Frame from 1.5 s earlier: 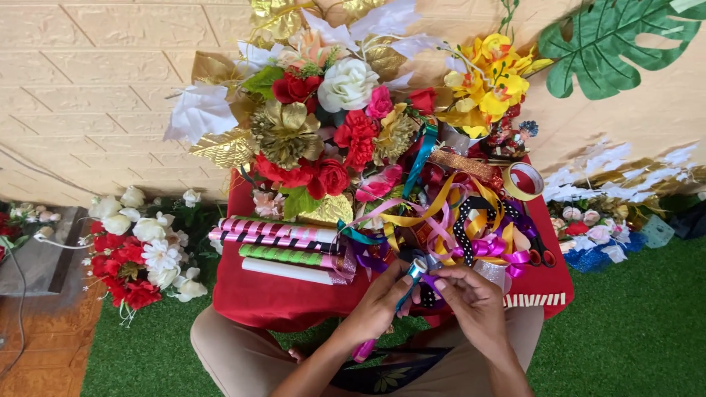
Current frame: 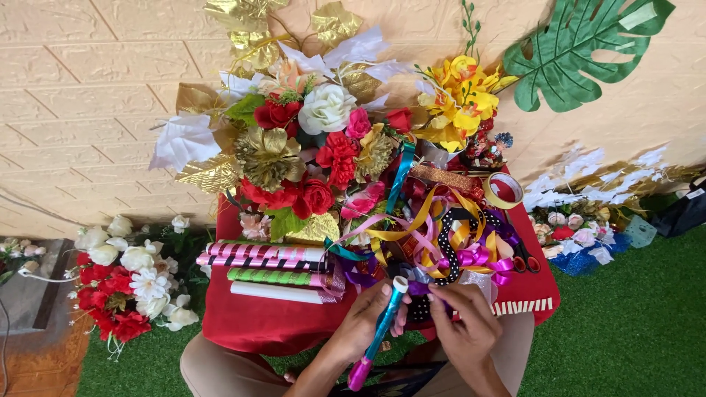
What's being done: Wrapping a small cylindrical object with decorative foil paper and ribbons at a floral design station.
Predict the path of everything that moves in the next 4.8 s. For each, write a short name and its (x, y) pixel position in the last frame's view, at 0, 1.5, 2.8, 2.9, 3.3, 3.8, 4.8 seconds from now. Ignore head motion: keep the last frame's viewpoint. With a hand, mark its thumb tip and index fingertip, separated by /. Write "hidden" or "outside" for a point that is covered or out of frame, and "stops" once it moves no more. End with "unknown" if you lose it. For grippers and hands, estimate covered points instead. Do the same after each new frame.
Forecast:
teal and pink wrapped tube: (379, 332) (370, 336) (346, 329) (345, 331) (342, 331) (342, 332) (329, 322)
small strip of tape: (488, 310) (488, 310) (488, 310) (488, 310) (488, 310) (488, 310) (445, 309)
left hand: (388, 287)/(411, 302) (403, 302)/(406, 306) (401, 314)/(395, 296) (400, 314)/(397, 297) (397, 321)/(396, 302) (400, 328)/(388, 308) (384, 313)/(377, 296)
right hand: (433, 298)/(437, 287) (404, 314)/(404, 300) (407, 307)/(404, 305) (408, 310)/(404, 307) (405, 315)/(403, 311) (410, 320)/(406, 317) (445, 327)/(437, 319)

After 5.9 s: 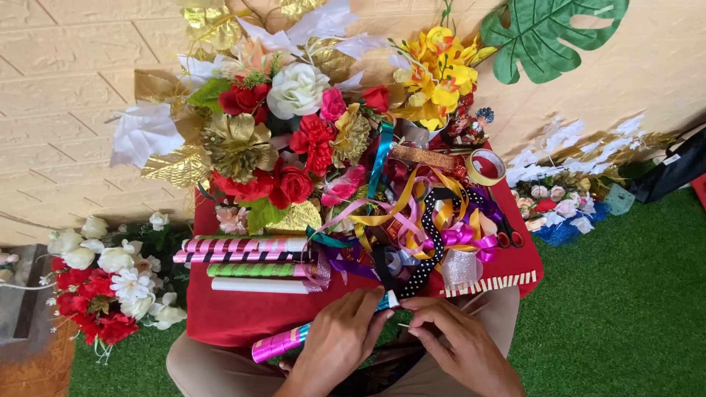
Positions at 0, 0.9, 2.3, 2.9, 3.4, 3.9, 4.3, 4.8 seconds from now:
teal and pink wrapped tube: (324, 326) (327, 326) (340, 332) (340, 334) (331, 334) stops
small strip of tape: (404, 325) (402, 331) (415, 311) (414, 317) (412, 329) (396, 335) (396, 335) (408, 333)
left hand: (390, 314)/(384, 293) (392, 318)/(387, 293) (402, 324)/(399, 301) (406, 332)/(399, 306) (398, 326)/(392, 303) (393, 323)/(388, 303) (393, 323)/(389, 301) (390, 317)/(386, 298)
right hand: (416, 330)/(413, 325) (414, 334)/(414, 333) (418, 314)/(423, 314) (416, 319)/(422, 322) (416, 334)/(420, 331) (399, 345)/(401, 338) (399, 343)/(402, 338) (419, 337)/(418, 337)

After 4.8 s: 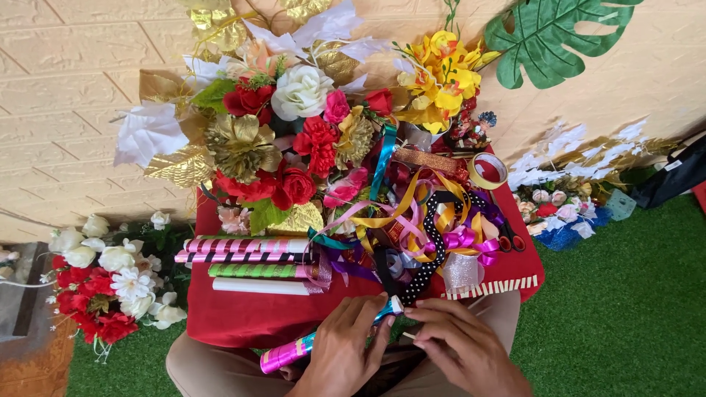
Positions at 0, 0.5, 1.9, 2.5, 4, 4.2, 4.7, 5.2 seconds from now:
small strip of tape: (409, 335) (398, 314) hidden hidden (396, 304) stops
right hand: (420, 339)/(419, 339) (406, 321)/(400, 313) (401, 312)/(404, 316) (396, 312)/(401, 312) (400, 305)/(402, 311) stops

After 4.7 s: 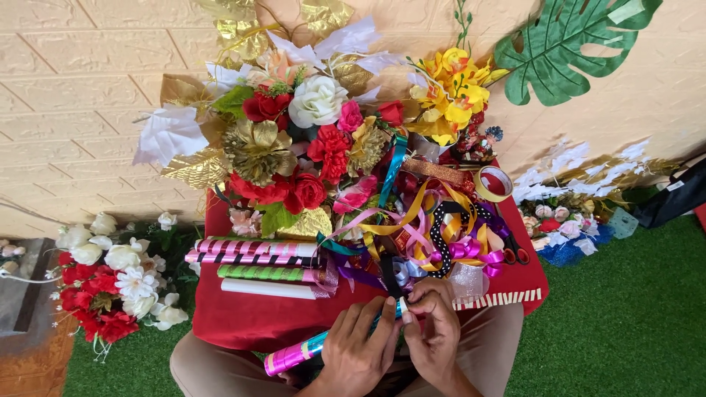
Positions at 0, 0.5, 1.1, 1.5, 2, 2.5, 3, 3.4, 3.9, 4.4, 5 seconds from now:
left hand: (402, 322)/(393, 301) (400, 323)/(393, 302) (404, 322)/(391, 303) (402, 318)/(392, 296) (395, 312)/(390, 293) (395, 312)/(386, 289) (396, 314)/(391, 295) (397, 311)/(388, 293) (395, 317)/(385, 294) (392, 309)/(384, 293) (395, 319)/(386, 297)
right hand: (408, 309)/(410, 316) (406, 306)/(411, 320) (411, 312)/(406, 314) (405, 312)/(409, 317) (402, 304)/(411, 317) (424, 298)/(399, 299) (403, 308)/(405, 314) (398, 302)/(406, 314) (396, 311)/(398, 315) (391, 298)/(401, 312) (395, 308)/(397, 318)

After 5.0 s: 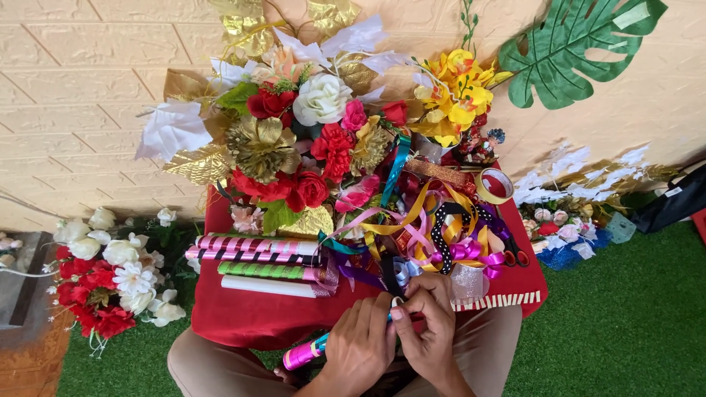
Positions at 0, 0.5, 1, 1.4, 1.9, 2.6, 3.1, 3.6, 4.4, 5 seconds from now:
teal and pink wrapped tube: (343, 334) (343, 337) (344, 334) (347, 336) (348, 335) (352, 334) (374, 321) (365, 341) (370, 342) (383, 311)
purple ribbon: hidden hidden hidden hidden hidden hidden (395, 327) (395, 325) (387, 315) (392, 300)
left hand: (397, 318)/(389, 296) (408, 323)/(389, 300) (399, 319)/(391, 301) (399, 323)/(394, 306) (403, 325)/(396, 308) (395, 321)/(393, 301) (389, 310)/(397, 313) (385, 305)/(390, 313) (401, 324)/(392, 305) (389, 306)/(403, 291)
right hand: (398, 307)/(400, 317) (405, 321)/(398, 328) (392, 310)/(407, 323) (390, 302)/(415, 326) (394, 313)/(412, 327) (400, 322)/(403, 303) (396, 316)/(403, 307) (393, 312)/(401, 315) (398, 308)/(398, 308) (395, 308)/(398, 318)

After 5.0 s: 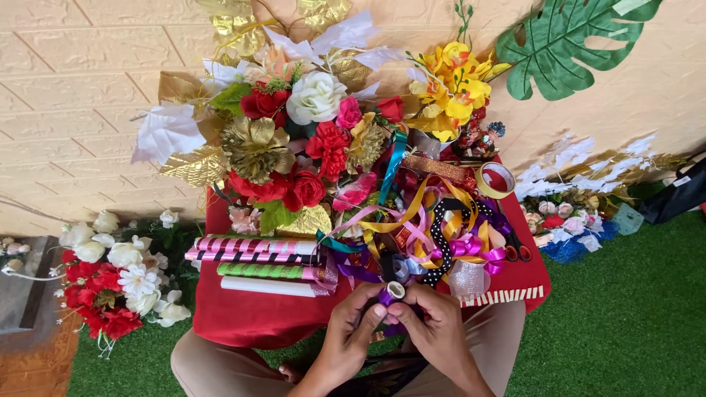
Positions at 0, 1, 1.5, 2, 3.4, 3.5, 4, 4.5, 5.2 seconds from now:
purple ribbon: (387, 299) (392, 294) (388, 292) (391, 288) (381, 286) (381, 287) (382, 286) (383, 281) (387, 279)
left hand: (384, 305)/(398, 289) (393, 308)/(395, 282) (382, 299)/(385, 273) (398, 307)/(392, 286) (375, 291)/(384, 276) (375, 293)/(387, 278) (388, 302)/(385, 292) (387, 302)/(389, 276) (387, 298)/(391, 278)
right hand: (391, 307)/(395, 317) (395, 301)/(407, 314) (389, 303)/(399, 314) (390, 303)/(407, 319) (391, 302)/(405, 319) (390, 301)/(400, 317) (389, 298)/(402, 314) (385, 293)/(399, 307) (385, 290)/(402, 305)

